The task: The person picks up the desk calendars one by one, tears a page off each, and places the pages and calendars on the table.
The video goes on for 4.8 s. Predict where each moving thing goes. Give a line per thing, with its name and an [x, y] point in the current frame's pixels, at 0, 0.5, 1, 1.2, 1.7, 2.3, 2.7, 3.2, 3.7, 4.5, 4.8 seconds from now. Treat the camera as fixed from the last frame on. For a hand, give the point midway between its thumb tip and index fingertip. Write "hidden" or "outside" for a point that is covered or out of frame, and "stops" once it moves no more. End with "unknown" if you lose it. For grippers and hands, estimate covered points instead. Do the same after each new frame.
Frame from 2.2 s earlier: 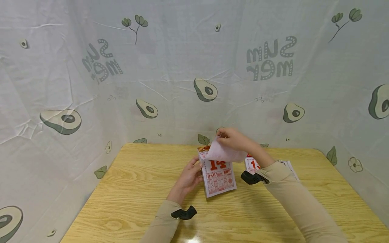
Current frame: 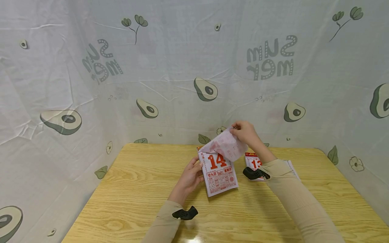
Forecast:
thin calendar page with red 13: [226, 146] [227, 144] [225, 142] [224, 141] [222, 139] [220, 139] [219, 140] [220, 137] [222, 137] [224, 135] [225, 135]

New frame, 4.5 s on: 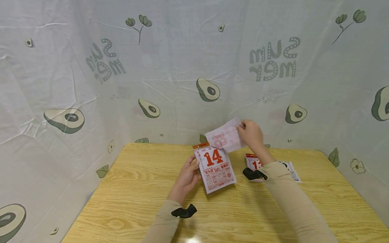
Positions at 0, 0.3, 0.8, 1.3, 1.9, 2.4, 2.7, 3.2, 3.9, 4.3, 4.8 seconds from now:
tear-off calendar with red and gold header: [215, 167] [215, 168] [213, 167] [214, 168] [212, 167] [212, 166] [212, 166] [210, 166] [209, 166] [208, 165] [206, 164]
thin calendar page with red 13: [226, 136] [227, 136] [228, 135] [227, 135] [231, 133] [233, 132] [234, 132] [235, 131] [236, 130] [236, 130] [245, 129]
left hand: [204, 157] [204, 157] [203, 156] [203, 156] [201, 156] [201, 156] [200, 156] [200, 155] [198, 156] [197, 155] [195, 154]
right hand: [242, 129] [243, 128] [244, 126] [244, 124] [250, 123] [251, 122] [253, 122] [255, 122] stops

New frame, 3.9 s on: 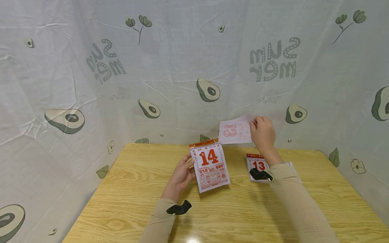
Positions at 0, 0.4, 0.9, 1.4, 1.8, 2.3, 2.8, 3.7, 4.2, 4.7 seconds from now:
tear-off calendar with red and gold header: [210, 166] [209, 165] [206, 164] [202, 164] [199, 162] [196, 160] [193, 160] [190, 162] [190, 165] [191, 167]
thin calendar page with red 13: [236, 130] [236, 130] [245, 129] [242, 129] [238, 133] [232, 141] [226, 158] [224, 167] stops
left hand: [198, 156] [198, 155] [195, 154] [191, 154] [188, 152] [185, 151] [183, 151] [180, 152] [180, 155] [182, 156]
right hand: [256, 122] [256, 122] [257, 121] [249, 125] [243, 131] [239, 141] [231, 154] [226, 172] [225, 177] [226, 181]

